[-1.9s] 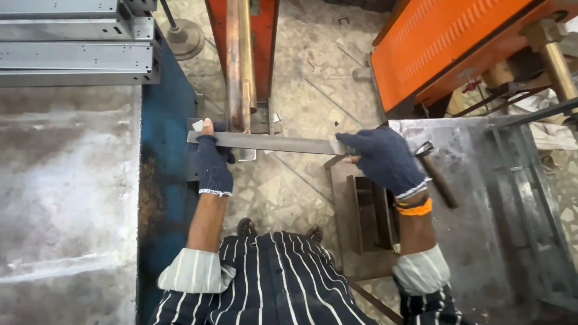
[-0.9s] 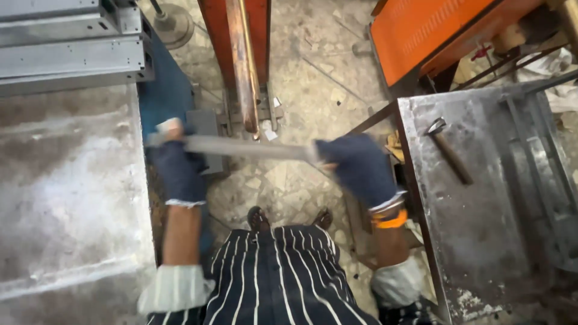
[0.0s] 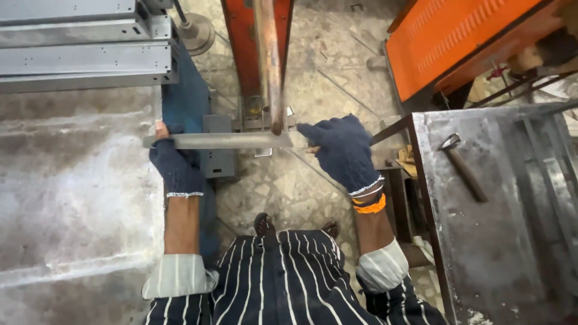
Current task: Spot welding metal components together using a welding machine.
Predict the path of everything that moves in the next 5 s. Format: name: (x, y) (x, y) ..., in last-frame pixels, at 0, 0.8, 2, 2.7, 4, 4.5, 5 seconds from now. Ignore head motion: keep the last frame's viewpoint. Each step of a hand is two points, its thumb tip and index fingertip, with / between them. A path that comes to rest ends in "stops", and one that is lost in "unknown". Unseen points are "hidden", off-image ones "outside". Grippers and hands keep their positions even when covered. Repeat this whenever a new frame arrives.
flat metal file with dark handle: (244, 141) (292, 131) (271, 132) (257, 134) (266, 129) (271, 126) (271, 135)
small shiny metal tab: hidden (205, 128) hidden hidden hidden hidden (201, 100)
left hand: (159, 125)/(180, 133) (205, 122)/(220, 128) (170, 112)/(189, 123) (148, 123)/(173, 130) (156, 116)/(186, 123) (160, 114)/(179, 121) (212, 98)/(213, 111)
right hand: (308, 147)/(300, 128) (353, 133)/(345, 113) (334, 135)/(327, 118) (328, 131)/(319, 117) (328, 132)/(332, 104) (331, 120)/(339, 110) (336, 163)/(323, 145)

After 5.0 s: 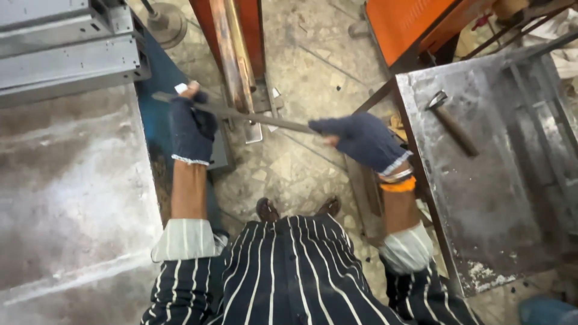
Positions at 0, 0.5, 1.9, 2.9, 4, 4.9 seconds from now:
flat metal file with dark handle: (257, 118) (251, 102) (258, 114) (234, 101) (270, 142) (251, 135)
small shiny metal tab: (181, 88) hidden hidden hidden (203, 160) (185, 104)
left hand: (192, 85)/(195, 99) (197, 54)/(204, 65) (209, 151)/(221, 151) (178, 58)/(185, 68) (206, 164)/(212, 162) (186, 99)/(198, 108)
right hand: (327, 141)/(313, 124) (293, 145)/(288, 123) (298, 73)/(290, 76) (298, 156)/(284, 124) (312, 120)/(298, 122) (299, 179)/(291, 155)

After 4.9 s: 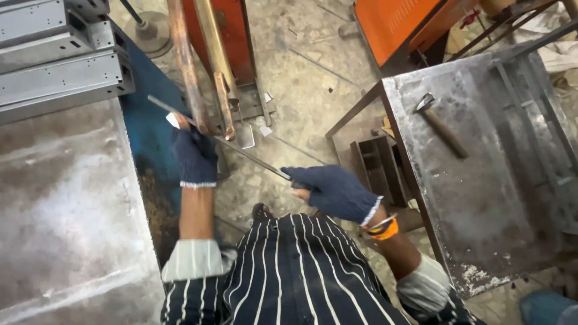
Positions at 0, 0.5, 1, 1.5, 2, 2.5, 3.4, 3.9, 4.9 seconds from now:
flat metal file with dark handle: (239, 152) (230, 144) (250, 143) (239, 125) (347, 138) (423, 145) (424, 135) (442, 142) (442, 142)
grey rectangular sheet-metal frame: hidden hidden hidden (51, 210) (51, 210) hidden hidden hidden (47, 223)
small shiny metal tab: (172, 119) (174, 81) hidden hidden hidden (349, 144) (363, 139) (319, 158) hidden
left hand: (173, 115)/(186, 123) (183, 76)/(188, 93) (215, 93)/(223, 98) (196, 51)/(204, 55) (248, 146)/(253, 150) (360, 144)/(363, 154) (372, 137)/(377, 145) (327, 155)/(334, 160) (134, 200)/(141, 202)
right hand: (290, 194)/(282, 169) (250, 199)/(255, 176) (286, 222)/(287, 184) (258, 171)/(258, 141) (367, 199)/(351, 177) (423, 190)/(425, 173) (438, 176)/(441, 162) (425, 135)/(411, 113) (253, 203)/(229, 190)

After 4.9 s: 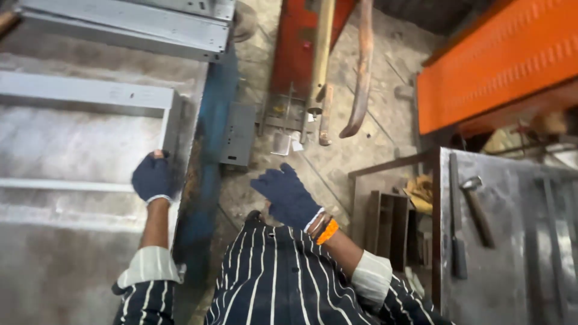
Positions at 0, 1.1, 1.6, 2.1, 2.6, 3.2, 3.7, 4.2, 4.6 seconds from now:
grey rectangular sheet-metal frame: (86, 135) (230, 215) (402, 319) (458, 312) (417, 279) (371, 258) (346, 221) (351, 216) (345, 213)
left hand: (159, 151)/(163, 157) (283, 212)/(279, 206) (393, 249)/(376, 261) (369, 258)/(373, 262) (359, 250)/(364, 254) (310, 212)/(318, 214) (300, 144)/(302, 134) (325, 158)/(316, 125) (328, 153)/(317, 126)
right hand: (268, 202)/(252, 181) (315, 203)/(313, 180) (374, 205)/(346, 199) (368, 228)/(342, 205) (351, 188)/(329, 176) (329, 214)/(354, 154) (328, 207)/(353, 154) (326, 199)/(353, 151) (325, 194)/(354, 149)

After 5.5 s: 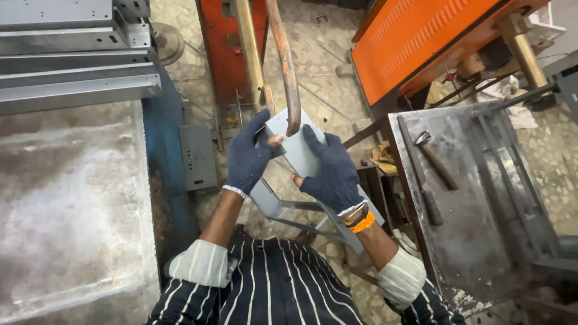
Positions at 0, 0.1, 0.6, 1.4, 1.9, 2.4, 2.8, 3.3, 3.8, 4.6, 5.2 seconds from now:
grey rectangular sheet-metal frame: (305, 178) (305, 178) (305, 179) (305, 178) (308, 183) (316, 180) (319, 178) (319, 181) (323, 185) (321, 183) (317, 181)
left hand: (280, 138)/(267, 114) (265, 132)/(264, 113) (251, 143)/(255, 125) (265, 123)/(266, 114) (297, 152)/(263, 118) (292, 144)/(265, 123) (296, 141)/(268, 122) (290, 143)/(266, 125) (294, 156)/(274, 129) (292, 150)/(273, 127) (290, 146)/(271, 123)
right hand: (295, 178)/(308, 127) (297, 179)/(309, 126) (297, 179)/(307, 127) (296, 178)/(306, 126) (298, 183)/(308, 129) (301, 184)/(314, 127) (303, 181)/(316, 129) (306, 185)/(320, 132) (307, 193)/(323, 137) (301, 182)/(318, 126) (296, 178)/(313, 126)

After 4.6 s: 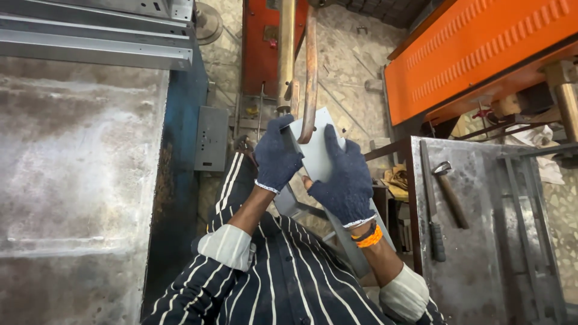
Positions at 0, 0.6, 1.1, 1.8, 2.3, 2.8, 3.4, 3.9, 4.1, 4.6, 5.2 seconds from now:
grey rectangular sheet-metal frame: (325, 185) (322, 183) (321, 180) (324, 181) (323, 179) (328, 176) (347, 166) (350, 169) (349, 174) (340, 178) (300, 186)
left hand: (303, 147)/(288, 120) (302, 142)/(287, 115) (294, 146)/(285, 118) (301, 142)/(281, 114) (303, 137)/(280, 106) (300, 146)/(283, 112) (316, 155)/(285, 128) (315, 162)/(286, 133) (313, 165)/(285, 140) (308, 160)/(287, 124) (303, 164)/(302, 125)
right hand: (305, 179)/(334, 126) (302, 174)/(329, 125) (300, 174)/(329, 127) (301, 173)/(325, 122) (295, 163)/(322, 115) (304, 172)/(325, 118) (326, 171)/(324, 121) (325, 172)/(324, 126) (326, 178)/(323, 132) (317, 181)/(325, 130) (301, 188)/(352, 140)

